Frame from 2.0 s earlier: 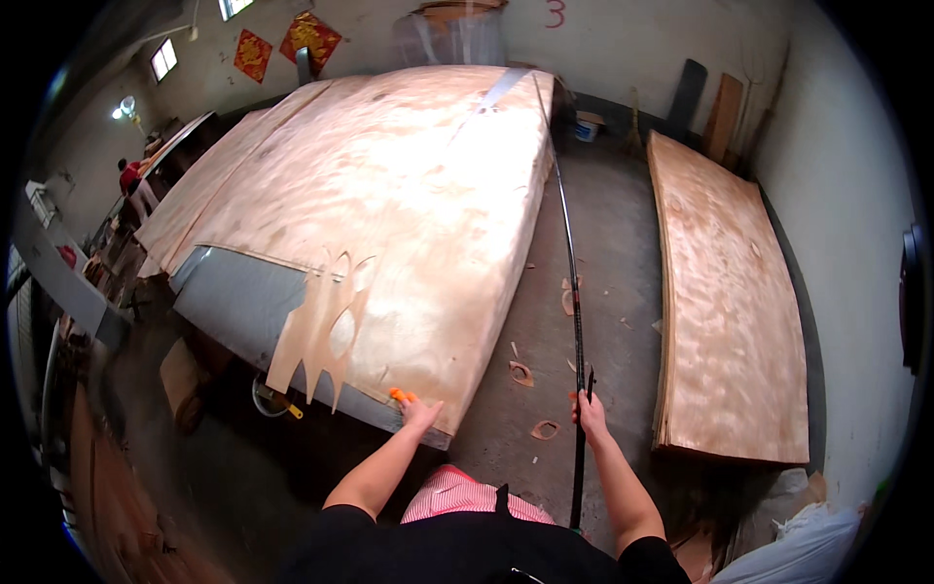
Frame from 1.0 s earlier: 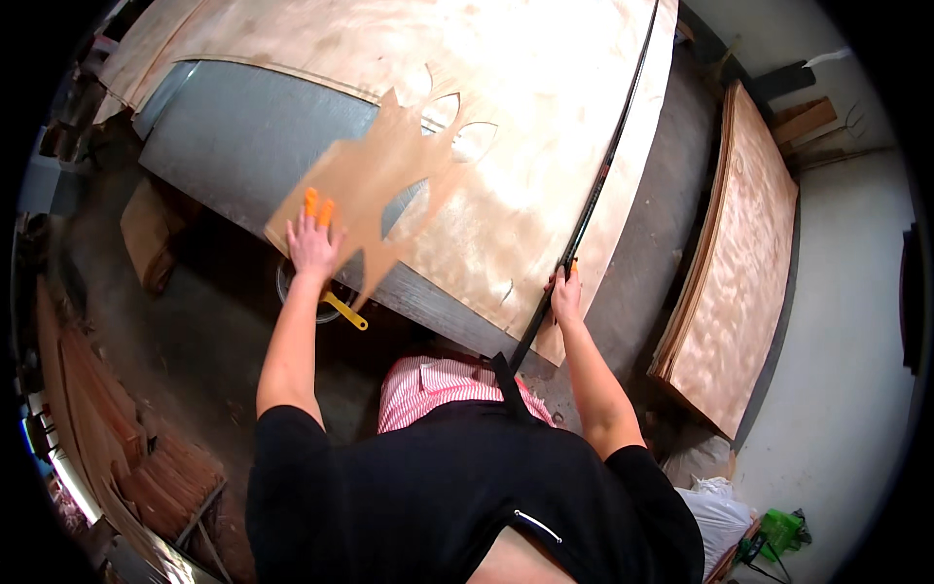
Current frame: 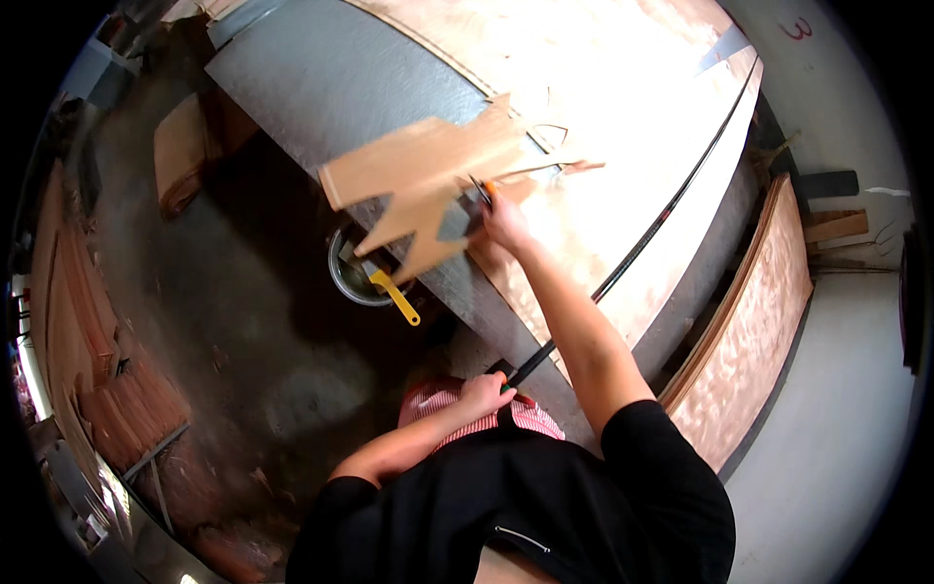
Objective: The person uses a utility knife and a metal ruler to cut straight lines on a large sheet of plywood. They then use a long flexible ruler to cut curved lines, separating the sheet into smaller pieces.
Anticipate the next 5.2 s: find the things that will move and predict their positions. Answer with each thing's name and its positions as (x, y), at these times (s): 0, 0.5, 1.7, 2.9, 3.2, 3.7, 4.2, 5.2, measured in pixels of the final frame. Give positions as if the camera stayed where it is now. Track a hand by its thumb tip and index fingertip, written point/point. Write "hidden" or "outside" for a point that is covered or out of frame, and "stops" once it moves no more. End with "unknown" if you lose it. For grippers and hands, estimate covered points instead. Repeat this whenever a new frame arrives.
long black tapered rod: (642, 242) (624, 241) (509, 336) (548, 409) (547, 407) (538, 391) (526, 390) (468, 316)
black utility knife: (482, 193) (473, 264) (571, 360) (616, 397) (616, 382) (599, 347) (585, 334) (568, 354)
veneer scrap with leaf-shaped cutouts: (430, 172) (435, 57) stops
large wood veneer sheet: (628, 197) (628, 197) (659, 239) (707, 271) (724, 229) (713, 197) (691, 195) (645, 241)
left hand: (515, 393)/(500, 385) (481, 389)/(473, 381) (507, 357)/(499, 363) (670, 337)/(662, 331) (672, 315)/(666, 314) (647, 275)/(640, 278) (616, 262)/(609, 269) (468, 333)/(468, 332)
right hand: (482, 201)/(486, 186) (481, 275)/(480, 260) (562, 367)/(561, 367) (598, 386)/(597, 387) (597, 376)/(599, 374) (577, 346)/(580, 338) (563, 337)/(568, 329) (570, 367)/(572, 362)

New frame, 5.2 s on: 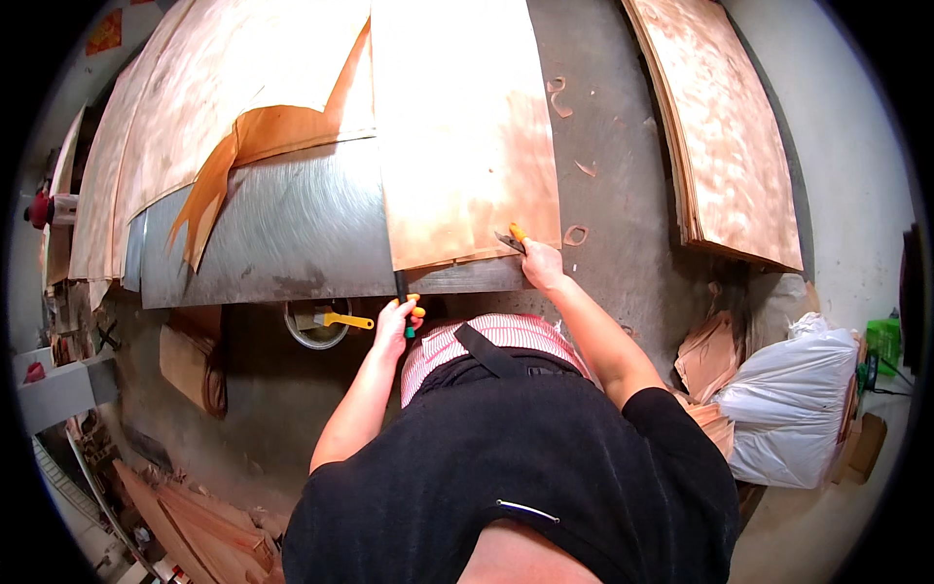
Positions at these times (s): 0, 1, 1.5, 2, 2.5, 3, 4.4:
long black tapered rod: (401, 288) (353, 155) (386, 145) stops
black utility knife: (512, 242) (537, 248) (538, 247) (535, 258) (523, 246) (524, 225) (506, 240)
veneer scrap with leaf-shaped cutouts: (216, 175) (216, 175) (216, 175) (219, 175) (183, 190) (418, 133) (470, 155)
large wood veneer sheet: (461, 109) (426, 108) (416, 92) (422, 103) (425, 136) stops
left hand: (412, 299)/(414, 298) (360, 315)/(352, 320) (247, 201)/(231, 194) (248, 204)/(241, 206) (221, 163)/(221, 168) (495, 155)/(486, 139) (441, 225)/(439, 225)
right hand: (522, 251)/(524, 245) (540, 256)/(543, 250) (544, 258)/(539, 239) (538, 265)/(534, 244) (530, 252)/(524, 235) (512, 235)/(501, 232) (495, 247)/(500, 258)

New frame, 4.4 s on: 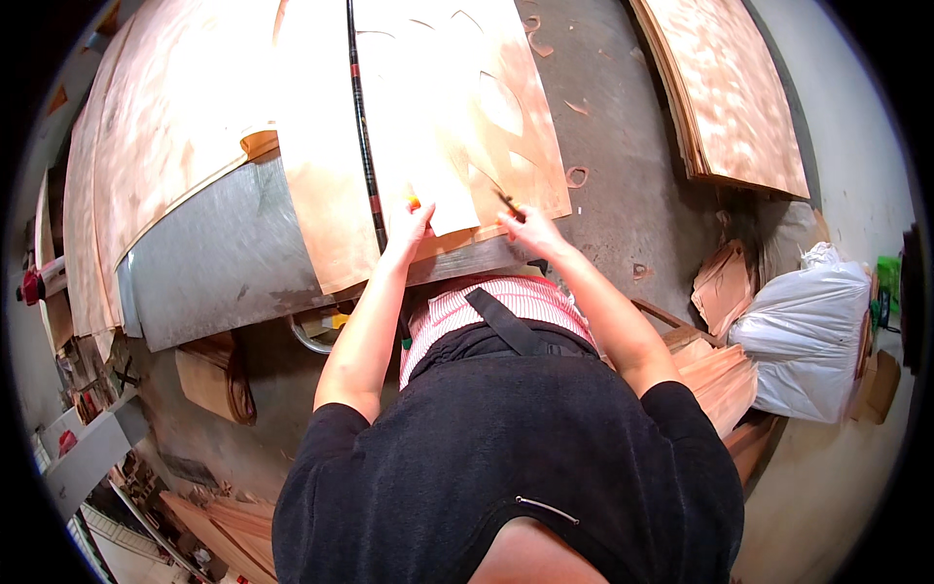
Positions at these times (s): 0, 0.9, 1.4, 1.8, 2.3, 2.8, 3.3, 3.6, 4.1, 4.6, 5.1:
black utility knife: (509, 206) (484, 176) (491, 212) (493, 209) (492, 212) (491, 213) (506, 223) (456, 220) (443, 216) (474, 299) (464, 204)
veneer scrap with leaf-shaped cutouts: (455, 124) (448, 113) (459, 136) (457, 136) (453, 140) stops
left hand: (435, 202)/(433, 200) (416, 177)/(415, 183) (419, 191)/(411, 190) (435, 211)/(430, 182) (441, 222)/(428, 189) (436, 212)/(428, 184) (421, 181)/(425, 158) (423, 179)/(426, 157) (430, 186)/(438, 166) unknown
right hand: (499, 216)/(506, 225) (473, 192)/(479, 195) (484, 230)/(494, 228) (484, 231)/(496, 226) (486, 232)/(499, 227) (486, 232)/(500, 227) (500, 244)/(504, 228) (456, 246)/(459, 249) (443, 239)/(449, 230) (482, 324)/(478, 308) (480, 220)/(482, 219)

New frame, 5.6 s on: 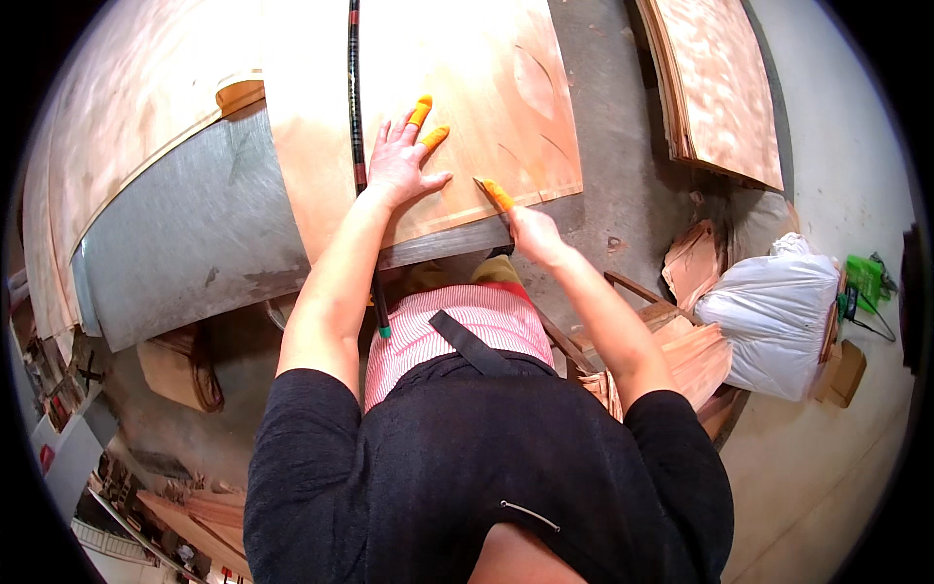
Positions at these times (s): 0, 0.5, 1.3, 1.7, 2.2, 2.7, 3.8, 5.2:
black utility knife: (499, 209) (515, 249) (517, 131) (522, 124) (514, 59) (705, 241) (720, 447) hidden
veneer scrap with leaf-shaped cutouts: (470, 105) (470, 98) (466, 88) (475, 83) (488, 85) (681, 173) (717, 403) hidden
left hand: (444, 175)/(444, 130) (443, 174)/(442, 129) (461, 205)/(452, 191) (466, 208)/(454, 201) (468, 212)/(457, 202) (447, 203)/(443, 189) (420, 178)/(409, 162) (465, 226)/(438, 205)
right hand: (511, 222)/(508, 217) (522, 272)/(525, 271) (515, 151)/(528, 148) (519, 141)/(536, 134) (493, 78)/(500, 77) (690, 244)/(692, 243) (725, 439)/(716, 440) unknown

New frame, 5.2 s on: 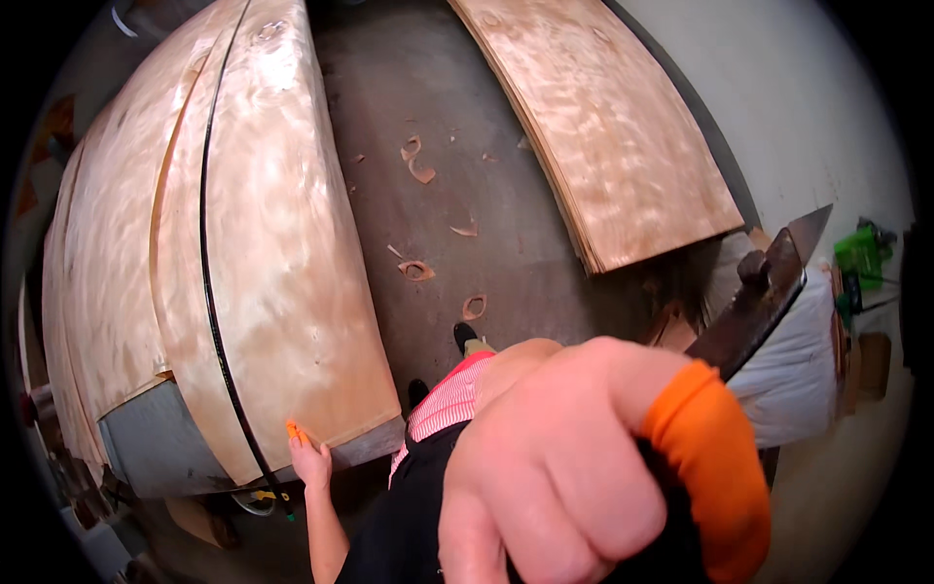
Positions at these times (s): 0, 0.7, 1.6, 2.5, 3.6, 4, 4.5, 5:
black utility knife: (752, 307) (864, 125) (255, 34) hidden hidden hidden (332, 288) (324, 342)
strip of white tape: hidden hidden hidden hidden hidden hidden (358, 302) (327, 363)
left hand: (323, 446)/(301, 433) (330, 433)/(302, 430) (342, 426)/(307, 421) (343, 422)/(306, 421) (342, 423)/(313, 424) (338, 424)/(309, 424) (321, 421)/(315, 426) (311, 419)/(303, 419)
right hand: (789, 492)/(763, 568) (886, 270)/(892, 325) (218, 54)/(210, 55) unknown

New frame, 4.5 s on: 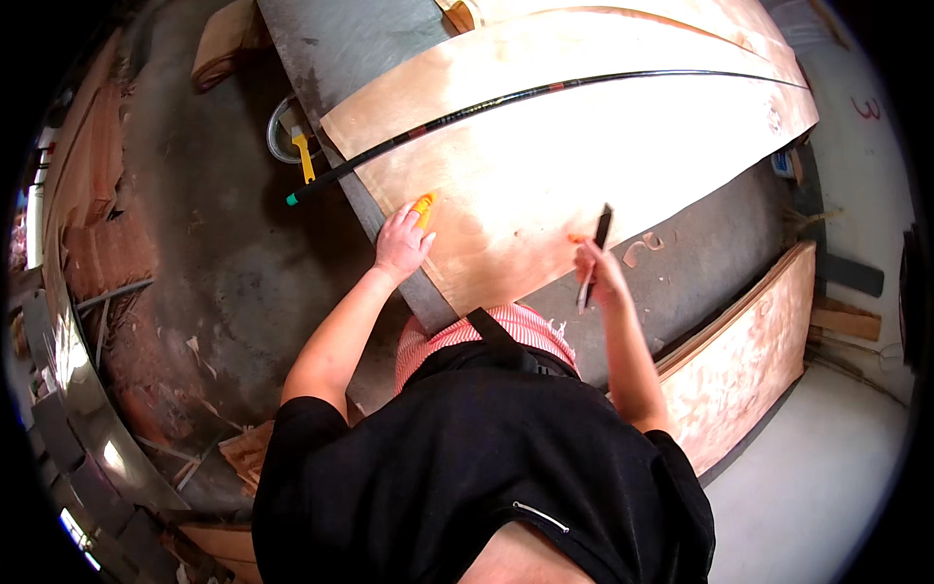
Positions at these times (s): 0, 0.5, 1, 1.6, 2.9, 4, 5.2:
black utility knife: (597, 251) (544, 247) (499, 229) (465, 175) (516, 208) (453, 197) (493, 277)
strip of white tape: (587, 280) (517, 248) (480, 243) (456, 206) (494, 233) (442, 212) (474, 288)
left hand: (431, 234)/(421, 225) (429, 219)/(428, 208) (431, 218)/(428, 207) (430, 220)/(425, 208) (415, 216)/(411, 199) (402, 229)/(406, 210) (461, 324)/(466, 280)
right hand: (588, 238)/(579, 242) (527, 245)/(520, 246) (476, 231)/(481, 239) (450, 193)/(455, 197) (504, 224)/(501, 225) (449, 218)/(454, 220) (484, 287)/(487, 285)

